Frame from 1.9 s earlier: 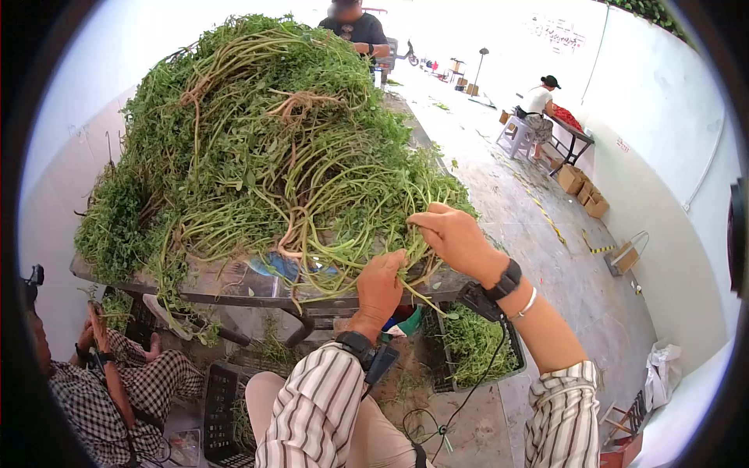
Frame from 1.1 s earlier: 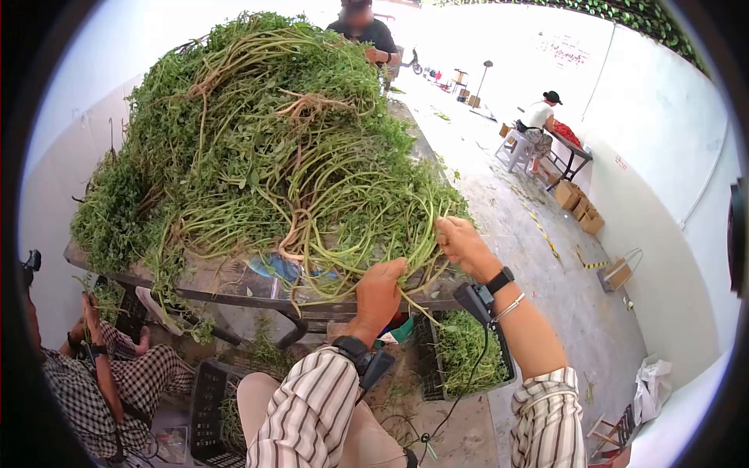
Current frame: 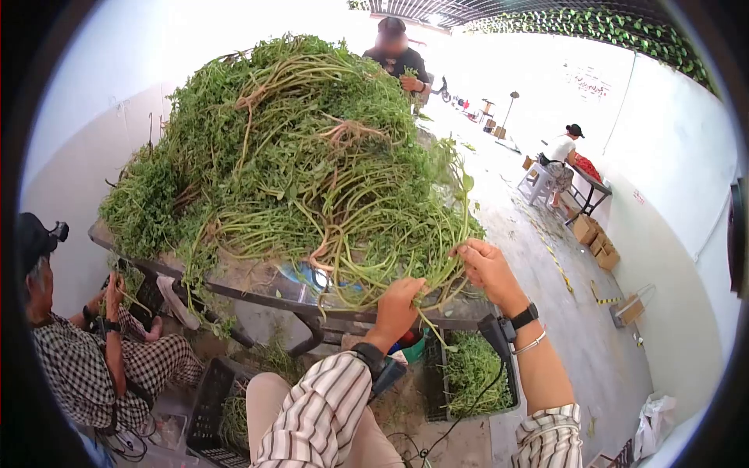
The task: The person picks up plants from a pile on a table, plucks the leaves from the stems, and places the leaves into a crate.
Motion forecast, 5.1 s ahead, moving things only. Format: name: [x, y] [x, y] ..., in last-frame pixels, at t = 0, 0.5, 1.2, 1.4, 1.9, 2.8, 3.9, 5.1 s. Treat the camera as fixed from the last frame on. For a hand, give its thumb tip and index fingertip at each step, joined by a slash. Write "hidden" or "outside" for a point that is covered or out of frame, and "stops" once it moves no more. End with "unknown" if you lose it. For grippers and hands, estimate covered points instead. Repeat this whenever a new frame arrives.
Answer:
left hand: [423, 294]/[421, 281] [423, 295]/[431, 280] [442, 299]/[446, 288] [439, 301]/[447, 291] [438, 299]/[446, 293] [438, 302]/[448, 295] [438, 302]/[449, 294] [446, 298]/[445, 294]
right hand: [460, 249]/[455, 261] [465, 255]/[458, 256] [459, 282]/[451, 281] [467, 281]/[463, 275] [458, 283]/[457, 276] [472, 260]/[461, 246] [485, 254]/[479, 246] [522, 326]/[524, 313]

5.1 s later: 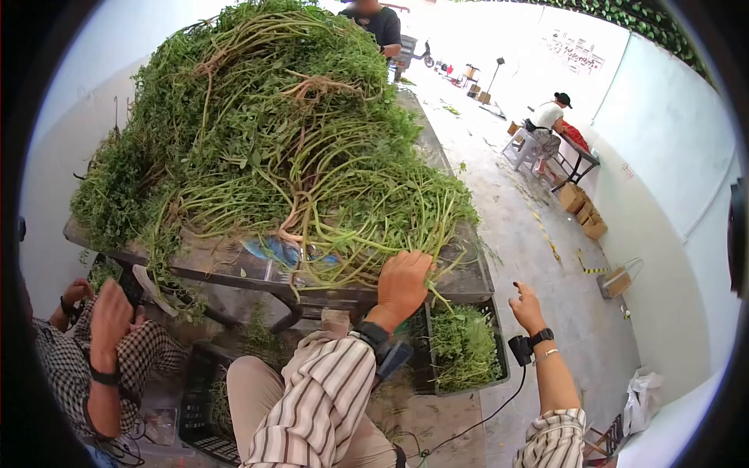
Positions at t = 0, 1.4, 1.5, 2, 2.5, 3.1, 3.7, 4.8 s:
branching green plant with long stems: [424, 234] [436, 236] [439, 240] [413, 217] [430, 184] [432, 230] stops
left hand: [429, 269]/[428, 265] [435, 261]/[425, 257] [435, 262]/[425, 258] [400, 253]/[393, 238] [394, 279]/[415, 249] [428, 267]/[426, 265] stops
right hand: [512, 298]/[514, 284] [430, 399]/[426, 397] [425, 401]/[422, 399] [401, 393]/[406, 388] [388, 383]/[389, 383] [436, 367]/[439, 353] [500, 306]/[499, 298] [471, 268]/[473, 271]

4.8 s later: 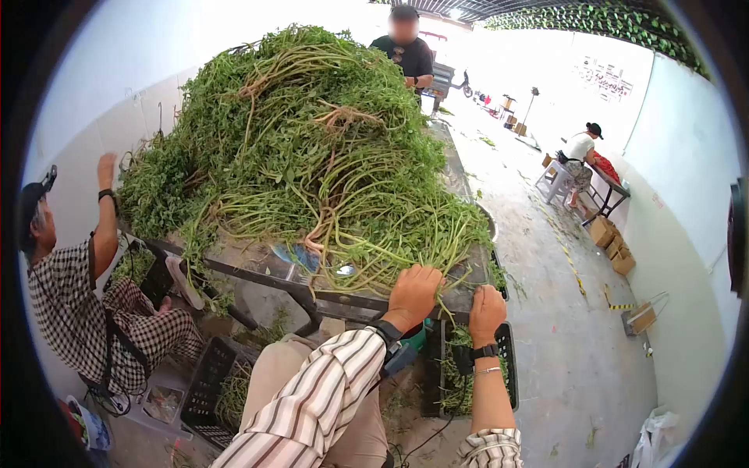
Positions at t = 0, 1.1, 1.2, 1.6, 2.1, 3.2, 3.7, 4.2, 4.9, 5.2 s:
leafy green sprig: hidden hidden hidden hidden [457, 174] [480, 192] [474, 183] [494, 190] [499, 202] [501, 201]
left hand: [437, 285]/[436, 282] [437, 287]/[443, 275] [431, 296]/[446, 275] [430, 297]/[444, 279] [430, 297]/[442, 282] [429, 286]/[439, 266] stops
right hand: [477, 290]/[479, 294] [486, 282]/[481, 287] [487, 273]/[479, 276] [448, 223]/[448, 223] [456, 221]/[451, 223] [473, 235]/[465, 237] [469, 244]/[462, 232] [476, 252]/[476, 245] [465, 260]/[463, 257] [457, 256]/[454, 250]

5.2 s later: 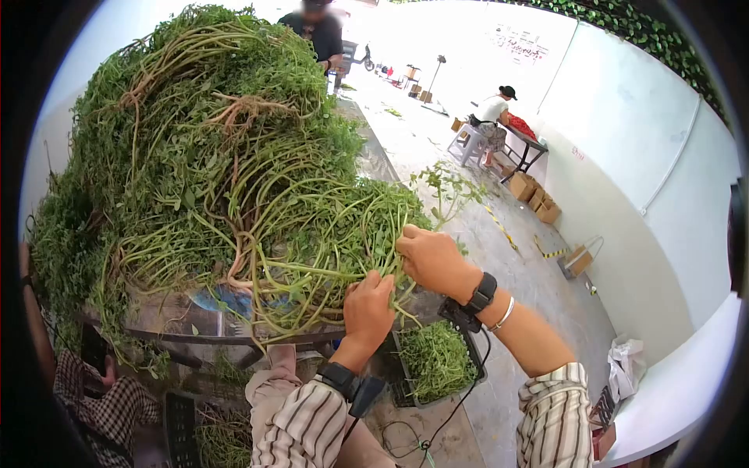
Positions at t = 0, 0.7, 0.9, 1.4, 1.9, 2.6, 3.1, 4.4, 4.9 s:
branching green plant with long stems: [384, 255] [393, 257] [393, 257] [392, 257] [395, 262] [398, 263] [400, 267] [399, 261] [393, 262]
leafy green sprig: [452, 190] [475, 201] [484, 211] [481, 219] [490, 240] hidden hidden hidden hidden
small handful of green leaves: hidden [415, 180] [433, 190] [431, 196] [425, 181] [433, 181] [440, 190] [460, 185] [469, 236]
right hand: [410, 260]/[404, 254] [457, 215]/[451, 208] [460, 222]/[456, 216] [459, 231]/[457, 221] [500, 213]/[493, 218] [454, 342]/[458, 328] [413, 375]/[421, 361] [509, 248]/[501, 245] [480, 230]/[478, 231]

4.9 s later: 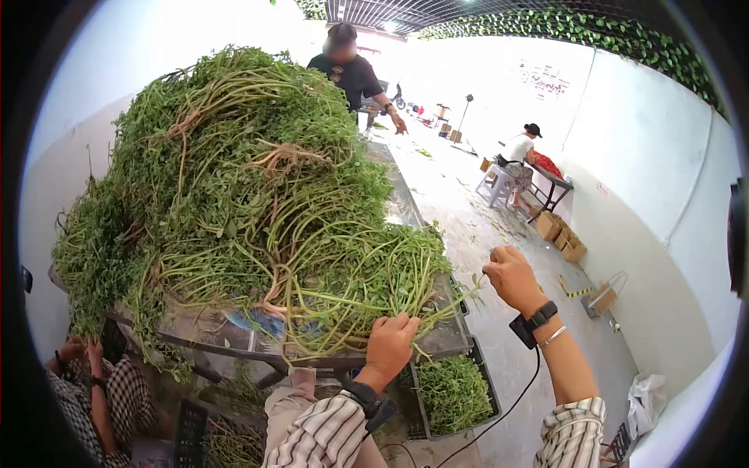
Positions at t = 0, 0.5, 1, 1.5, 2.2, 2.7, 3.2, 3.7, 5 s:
small handful of green leaves: [482, 278] [515, 284] [455, 307] [440, 307] hidden hidden hidden [468, 296] [463, 299]
left hand: [406, 336]/[417, 321] [407, 334]/[418, 319] [406, 335]/[417, 316] [407, 334]/[417, 316] [413, 326]/[414, 316] [413, 320]/[408, 317] [421, 326]/[415, 320] stops
right hand: [492, 272]/[491, 274] [522, 252]/[515, 255] [436, 282]/[446, 291] [423, 277]/[429, 288] [427, 304]/[434, 317] [407, 339]/[409, 333] [416, 341]/[417, 332] [444, 321]/[441, 304] [443, 312]/[440, 296]

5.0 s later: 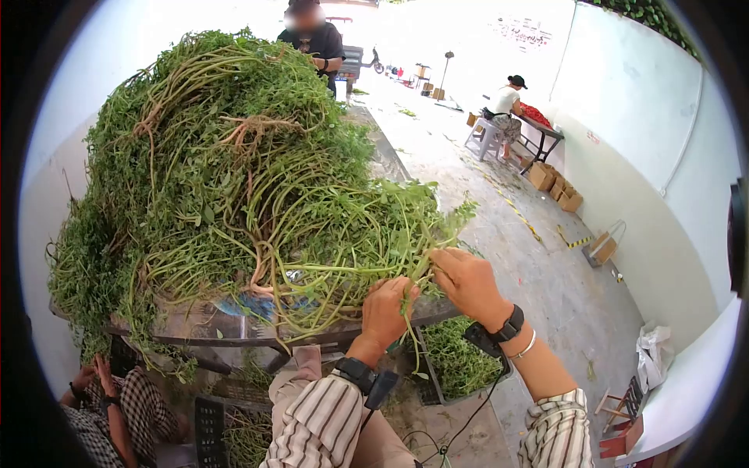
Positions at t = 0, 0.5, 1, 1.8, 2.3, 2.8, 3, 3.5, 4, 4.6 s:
small handful of green leaves: [459, 255] [467, 281] [488, 284] [451, 250] [460, 239] [474, 252] [511, 267] hidden hidden hidden
right hand: [438, 271]/[433, 254] [462, 257]/[456, 255] [493, 251]/[483, 258] [446, 258]/[442, 244] [463, 249]/[457, 236] [474, 248]/[471, 239] [515, 245]/[515, 241] [512, 274]/[511, 257] [465, 241]/[451, 230] [509, 281]/[508, 258]

